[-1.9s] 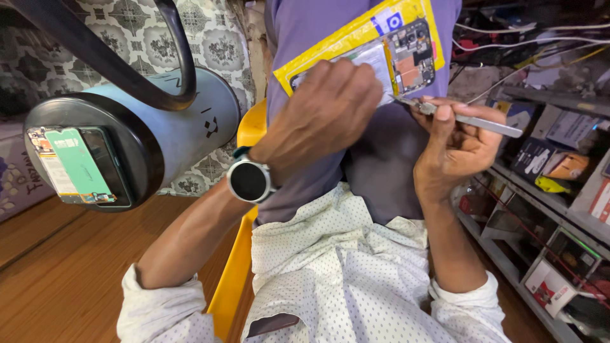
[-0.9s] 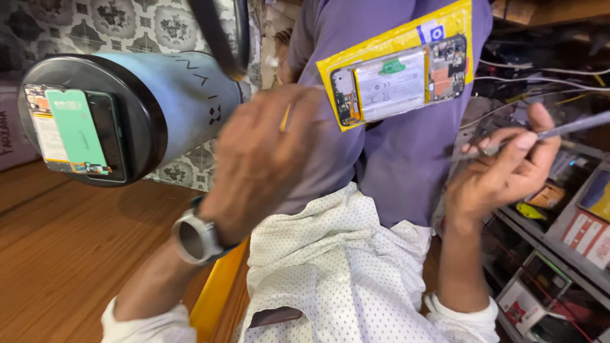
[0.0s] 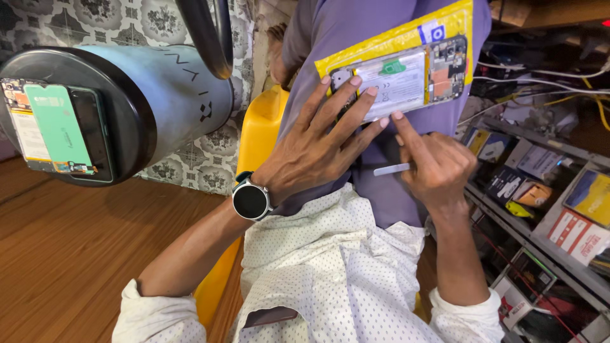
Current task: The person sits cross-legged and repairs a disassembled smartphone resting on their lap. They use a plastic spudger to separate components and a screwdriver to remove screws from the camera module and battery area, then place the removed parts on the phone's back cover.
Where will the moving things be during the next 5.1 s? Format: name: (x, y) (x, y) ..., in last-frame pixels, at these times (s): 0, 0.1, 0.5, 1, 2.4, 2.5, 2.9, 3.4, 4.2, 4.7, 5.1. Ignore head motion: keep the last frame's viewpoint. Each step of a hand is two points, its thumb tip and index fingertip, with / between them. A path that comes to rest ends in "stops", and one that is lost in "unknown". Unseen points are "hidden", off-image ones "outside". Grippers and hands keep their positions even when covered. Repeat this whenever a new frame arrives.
opened smartphone with exposed battery: (398, 81) (398, 80) (403, 76) (408, 76) (443, 44) (443, 47) (439, 54) (443, 51) (448, 42) (477, 11) (501, 28)
flat yellow packet: (393, 51) (393, 51) (393, 51) (393, 51) (393, 51) (393, 51) (393, 51) (393, 51) (393, 51) (422, 34) (425, 29)
thin metal pry tool: (394, 170) (397, 165) (414, 153) (423, 152) (476, 127) (461, 109) (451, 94) (454, 87) (450, 91) (580, 24) hidden
left hand: (355, 139)/(380, 116) (357, 136)/(383, 112) (356, 132)/(375, 107) (365, 130)/(376, 108) (400, 106)/(410, 68) (406, 100)/(429, 19) (393, 85)/(422, 26) (392, 73)/(410, 30) (404, 56)/outside (457, 66)/outside outside
right hand: (409, 132)/(398, 111) (406, 128)/(400, 110) (428, 121)/(417, 100) (438, 119)/(431, 96) (460, 86)/(499, 33) (435, 104)/(498, 19) (436, 94)/(453, 25) (441, 100)/(478, 3) (438, 90)/(469, 11) (589, 31)/outside unknown

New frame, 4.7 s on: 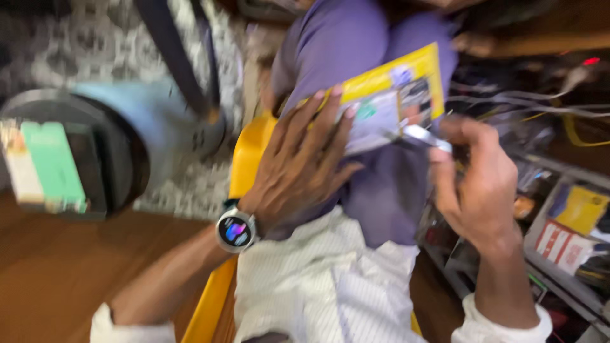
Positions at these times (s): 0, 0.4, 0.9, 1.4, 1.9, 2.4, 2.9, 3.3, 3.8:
opened smartphone with exposed battery: (372, 119) (391, 128) (397, 137) (389, 117) (362, 104) (349, 87) (347, 83) (368, 105) (365, 122)
flat yellow packet: (372, 91) (393, 92) (357, 122) (368, 137) (340, 126) (334, 123) (341, 118) (356, 134) (358, 124)
thin metal pry tool: (427, 138) outside hidden hidden hidden hidden hidden hidden hidden
left hand: (358, 162)/(346, 108) (394, 114)/(405, 64) (388, 137)/(386, 103) (356, 135)/(348, 112) (339, 153)/(335, 122) (322, 134)/(320, 103) (323, 129)/(318, 95) (338, 148)/(348, 108) (356, 147)/(373, 89)
right hand: (433, 143)/(456, 124) outside outside (405, 145)/(422, 101) (347, 145)/(356, 93) (337, 119)/(341, 69) (336, 118)/(346, 56) (440, 99)/(439, 85) (419, 113)/(422, 100)

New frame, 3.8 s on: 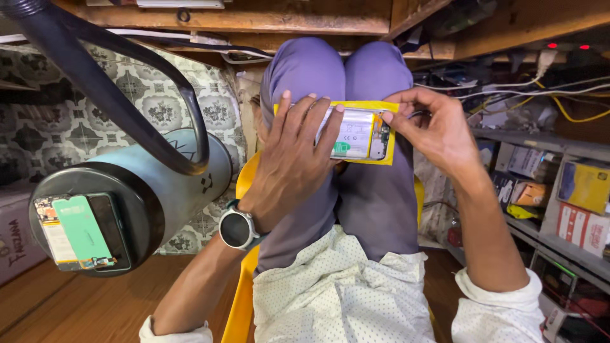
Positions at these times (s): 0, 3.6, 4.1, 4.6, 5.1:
opened smartphone with exposed battery: (345, 133) (328, 176) (328, 177) (328, 185) (331, 184)
flat yellow packet: (343, 135) (328, 174) (328, 176) (328, 187) (330, 192)
black phone case: hidden outside outside outside (332, 255)
phone back panel, black inside and blue outside: hidden outside outside outside (331, 260)
left hand: (336, 157)/(336, 107) (290, 230)/(277, 195) (300, 230)/(289, 198) (334, 253)/(337, 214) (289, 253)/(282, 230)

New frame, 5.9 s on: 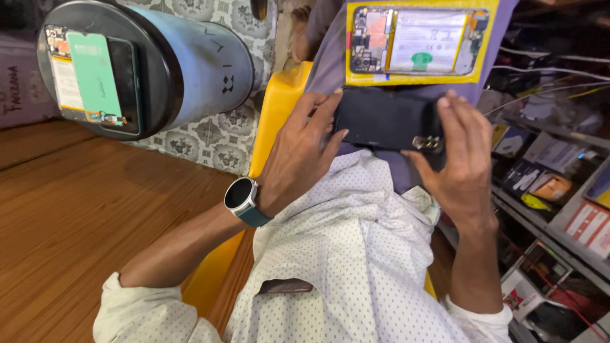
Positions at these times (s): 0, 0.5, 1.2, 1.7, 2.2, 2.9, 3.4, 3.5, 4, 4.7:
black phone case: (391, 116) (396, 112) (392, 110) (384, 98) stops
phone back panel, black inside and blue outside: (391, 119) (396, 115) (392, 116) (387, 165) (375, 188) (364, 152) stops
black motherboard cover plate: hidden hidden hidden (372, 112) (372, 112) (372, 112) (381, 115) (383, 115) (386, 121) (432, 113)
left hand: (343, 136)/(339, 91) (342, 145)/(341, 84) (337, 141)/(329, 98) (325, 178)/(334, 171) (328, 186)/(334, 159) (336, 125)/(328, 79) (342, 113)/(340, 80) (349, 117)/(346, 79) (344, 116)/(356, 82) (340, 119)/(357, 79)
right hand: (408, 151)/(444, 104) (423, 138)/(452, 119) (420, 144)/(441, 116) (433, 166)/(454, 164) (423, 188)/(427, 181) (381, 129)/(396, 108) (395, 127)/(415, 119) (399, 122)/(419, 118) (401, 129)/(415, 122) (446, 118)/(459, 110)

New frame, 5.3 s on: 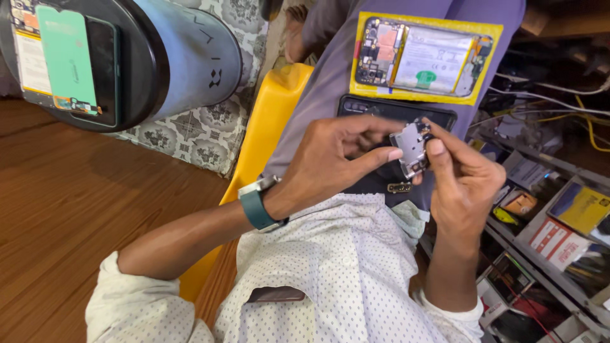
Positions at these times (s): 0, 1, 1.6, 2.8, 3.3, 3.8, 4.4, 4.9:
opened smartphone with exposed battery: (422, 57) (422, 57) (432, 46) (425, 50) (424, 52) (424, 48) (422, 49) (426, 43)
flat yellow packet: (424, 58) (424, 58) (430, 49) (425, 51) (424, 52) (424, 48) (422, 49) (426, 45)
black motherboard cover plate: (412, 148) (389, 119) (390, 45) (386, 46) (386, 48) (388, 43) (382, 41) (391, 36)
left hand: (395, 159)/(398, 121) (366, 125)/(369, 109) (364, 35)/(366, 23) (379, 35)/(367, 21) (383, 37)/(374, 23) (370, 24)/(373, 26) (374, 31)/(371, 17) (375, 30)/(359, 9)
right hand: (432, 144)/(438, 123) (392, 132)/(424, 85) (401, 59)/(423, 30) (431, 69)/(405, 45) (424, 93)/(412, 55) (420, 85)/(411, 50) (405, 87)/(392, 44) (399, 123)/(399, 113)

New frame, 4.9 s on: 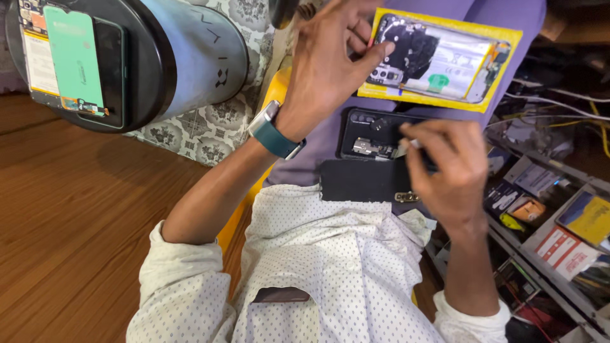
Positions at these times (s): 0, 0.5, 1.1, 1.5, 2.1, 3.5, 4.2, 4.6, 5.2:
opened smartphone with exposed battery: (440, 59) (439, 64) (439, 64) (439, 64) (439, 64) (439, 64) (439, 64) (439, 64) (458, 64)
flat yellow packet: (440, 61) (439, 65) (439, 65) (439, 65) (439, 65) (439, 65) (439, 65) (439, 65) (454, 67)
small black and silver speaker module: (372, 149) (371, 144) (374, 152) (368, 166) (355, 152) (412, 128) (419, 133) (459, 111) (526, 75)
left hand: (387, 44)/(371, 22) (359, 125)/(360, 99) (368, 175)/(373, 126) (363, 177)/(367, 141) (346, 165)/(348, 137) (384, 115)/(390, 111) (396, 135)/(403, 122) (484, 55)/(489, 7) (481, 32)/(489, 8)
right hand: (409, 139)/(409, 129) (381, 154)/(387, 140) (372, 153)/(388, 136) (375, 152)/(376, 136) (385, 132)/(388, 117) (443, 136)/(439, 124) (438, 143)/(447, 126) (518, 271)/(563, 247) (541, 104)/(518, 90)

